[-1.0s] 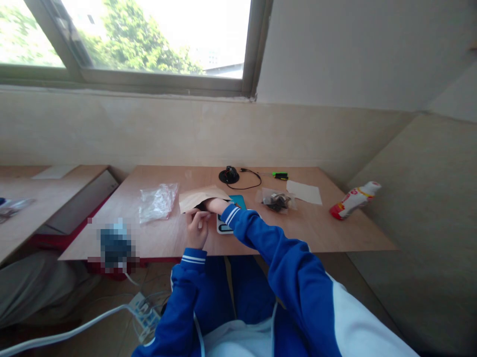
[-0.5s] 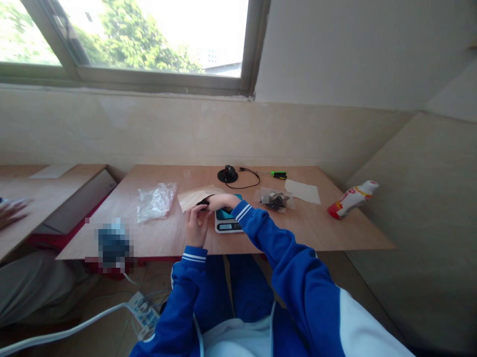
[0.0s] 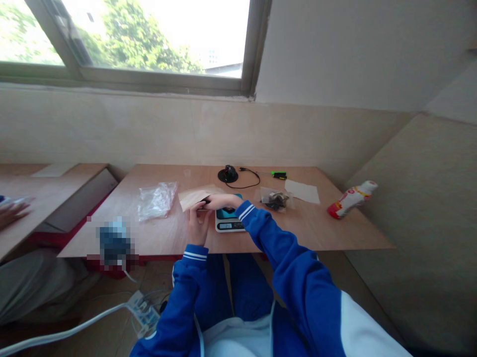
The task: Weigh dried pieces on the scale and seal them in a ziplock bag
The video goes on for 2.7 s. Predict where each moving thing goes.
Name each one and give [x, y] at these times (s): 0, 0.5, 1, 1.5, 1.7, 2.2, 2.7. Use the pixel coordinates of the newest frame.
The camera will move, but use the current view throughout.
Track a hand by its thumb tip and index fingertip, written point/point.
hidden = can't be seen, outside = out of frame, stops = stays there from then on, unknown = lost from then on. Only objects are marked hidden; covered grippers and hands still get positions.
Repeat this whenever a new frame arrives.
left hand: [210, 211]/[204, 203] [206, 207]/[197, 206] [203, 199]/[195, 197] stops
right hand: [201, 208]/[196, 209] [211, 198]/[205, 196] [235, 194]/[233, 193] [240, 193]/[237, 188] [239, 191]/[235, 187] [233, 190]/[227, 196] [245, 188]/[235, 188]

